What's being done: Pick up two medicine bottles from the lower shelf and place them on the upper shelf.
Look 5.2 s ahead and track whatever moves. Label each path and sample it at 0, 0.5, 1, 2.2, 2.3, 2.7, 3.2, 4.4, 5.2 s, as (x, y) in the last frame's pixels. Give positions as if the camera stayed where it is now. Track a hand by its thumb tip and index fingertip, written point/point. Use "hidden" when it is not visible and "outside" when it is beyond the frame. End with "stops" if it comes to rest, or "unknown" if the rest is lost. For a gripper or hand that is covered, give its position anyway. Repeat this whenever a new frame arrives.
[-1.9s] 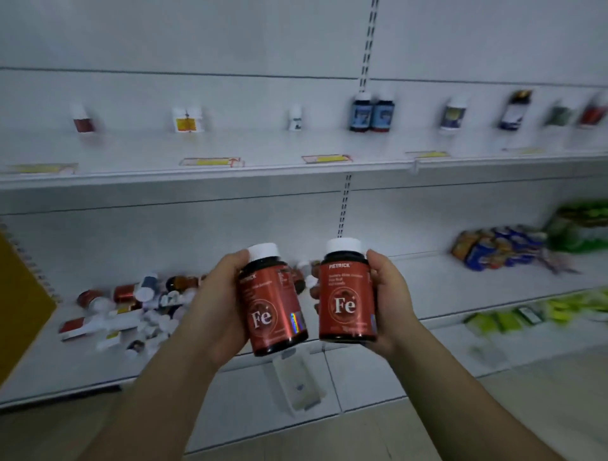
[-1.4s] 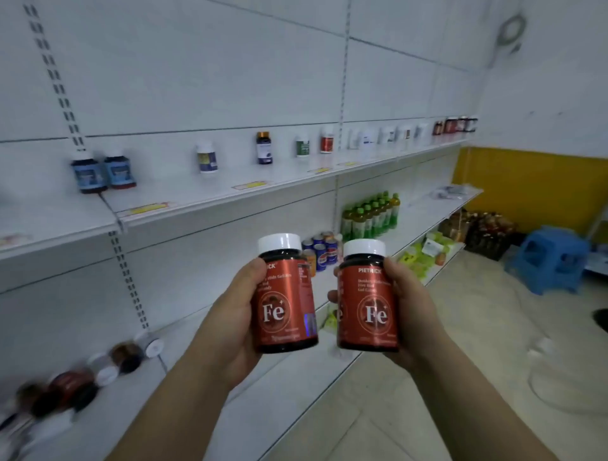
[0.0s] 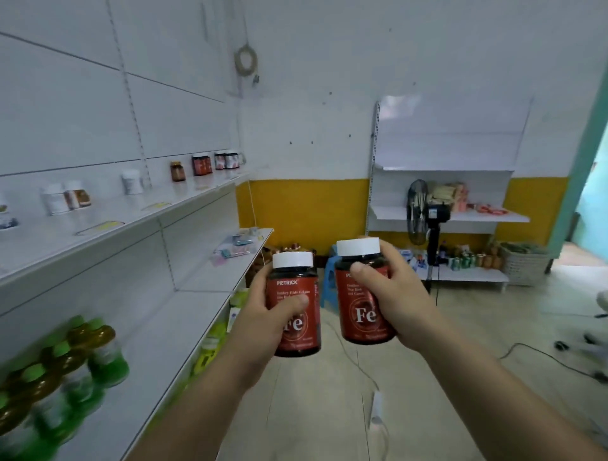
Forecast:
red Fe supplement bottle: (294, 304) (276, 208) (269, 175) (221, 162) (219, 162) (215, 161) (222, 160) hidden hidden
red Fe supplement bottle: (364, 292) (308, 194) (289, 164) (231, 158) (229, 157) (225, 157) (227, 160) hidden hidden
left hand: (304, 295)/(284, 258) (283, 198)/(271, 183) (275, 169)/(267, 159) (225, 166)/(214, 156) (223, 166)/(211, 156) (217, 166)/(203, 156) (222, 164)/(205, 154) (168, 309)/(131, 324) unknown
right hand: (346, 261)/(354, 242) (302, 178)/(303, 173) (284, 155)/(284, 151) (221, 155)/(219, 151) (219, 156)/(217, 151) (215, 157)/(211, 152) (215, 145)/(204, 138) (119, 313)/(65, 332) unknown

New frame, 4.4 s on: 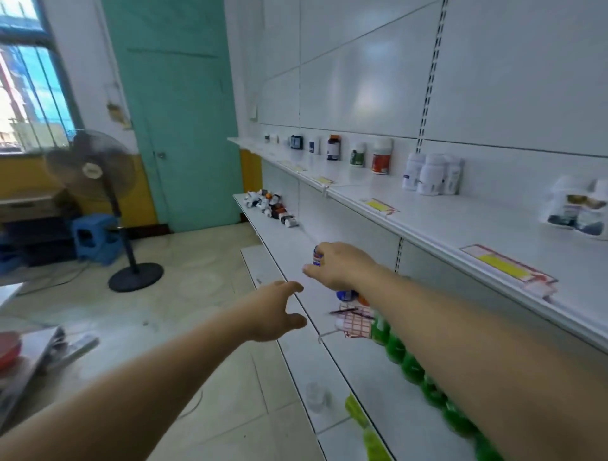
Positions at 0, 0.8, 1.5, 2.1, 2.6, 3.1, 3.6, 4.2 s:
tall white bottle with red label: hidden hidden (251, 193) (251, 193) (251, 193) (248, 184) (224, 158) (212, 145)
white bottle with blue and gold label: hidden hidden hidden (256, 199) (256, 199) (255, 184) (227, 162) (208, 147)
left hand: (307, 318)/(303, 283) (245, 212)/(245, 205) (234, 186)/(236, 184) (237, 182)/(241, 181) (249, 195)/(256, 192) (246, 183)/(250, 183) (223, 154)/(225, 158) (208, 142)/(212, 145)
right hand: (302, 266)/(318, 252) (262, 204)/(273, 203) (246, 180)/(254, 185) (244, 184)/(249, 186) (251, 194)/(255, 194) (250, 180)/(252, 183) (223, 156)/(228, 160) (205, 143)/(211, 146)

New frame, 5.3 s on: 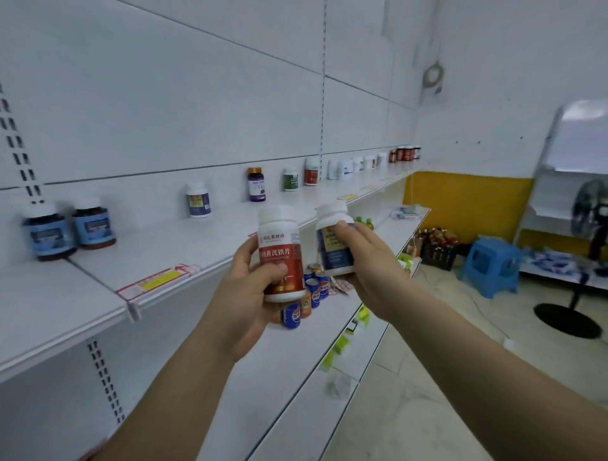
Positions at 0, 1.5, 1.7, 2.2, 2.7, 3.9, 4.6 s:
tall white bottle with red label: (280, 255) (237, 203) (239, 201) (300, 175) (349, 171) (317, 170) (326, 168)
white bottle with blue and gold label: (336, 239) (215, 196) stops
left hand: (283, 267)/(275, 231) (238, 216)/(212, 193) (237, 217)/(216, 193) (299, 187)/(278, 172) (345, 181)/(329, 170) (310, 179)/(297, 174) (319, 177)/(304, 173)
right hand: (334, 224)/(327, 227) (217, 202)/(220, 192) (214, 205)/(218, 196) (296, 197)/(287, 186) (348, 184)/(340, 179) (345, 187)/(335, 185) (345, 186)/(335, 184)

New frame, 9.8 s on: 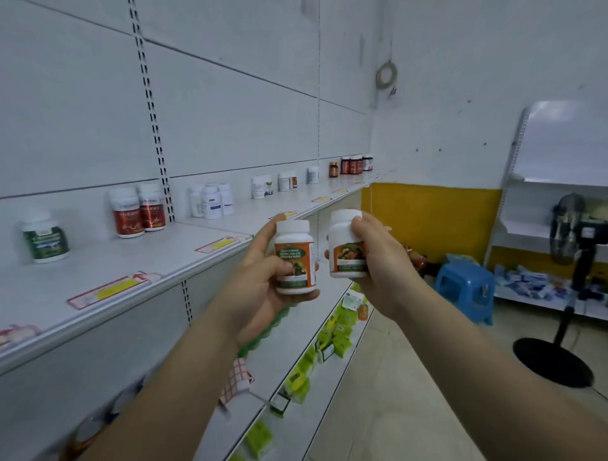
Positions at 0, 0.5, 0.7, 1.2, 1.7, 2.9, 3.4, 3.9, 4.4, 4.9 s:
white bottle with orange and green label: (295, 257) (355, 205) (333, 189) (307, 183) (300, 182) hidden hidden hidden hidden hidden
white bottle with orange and green label: (348, 244) (382, 197) (362, 187) (323, 180) (306, 181) hidden hidden hidden hidden hidden
left hand: (291, 271)/(295, 214) (361, 207)/(353, 188) (343, 190)/(333, 183) (314, 186)/(303, 176) (306, 185)/(294, 178) (298, 215)/(272, 204) (260, 442)/outside unknown
right hand: (352, 219)/(343, 213) (382, 178)/(376, 175) (359, 171)/(355, 172) (321, 172)/(318, 169) (308, 180)/(301, 169) (279, 187)/(256, 174) (212, 408)/(129, 413) outside unknown

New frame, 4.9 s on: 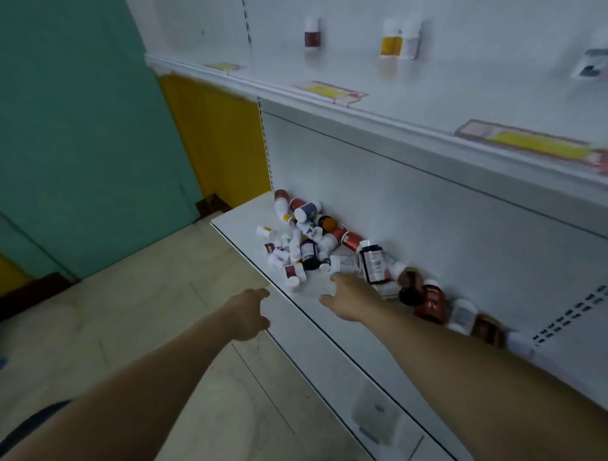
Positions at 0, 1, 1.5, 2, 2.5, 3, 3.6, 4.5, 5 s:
small white bottle with maroon label: (295, 275) (299, 280) (310, 277) (259, 215) (237, 189) (207, 100) (304, 40) (291, 37) (314, 34)
small white bottle with yellow label: hidden (319, 288) (328, 286) (301, 246) (330, 273) hidden (371, 44) (356, 24) (342, 22)
left hand: (270, 319)/(267, 287) (296, 283)/(303, 270) (306, 278)/(316, 268) (260, 232)/(275, 193) (246, 199)/(254, 121) (227, 140)/outside (309, 57)/(319, 17) (291, 52)/(299, 20) (311, 43)/(322, 15)
right hand: (318, 295)/(333, 276) (330, 288)/(332, 281) (335, 291)/(331, 282) (315, 242)/(310, 230) (378, 271)/(385, 227) unknown

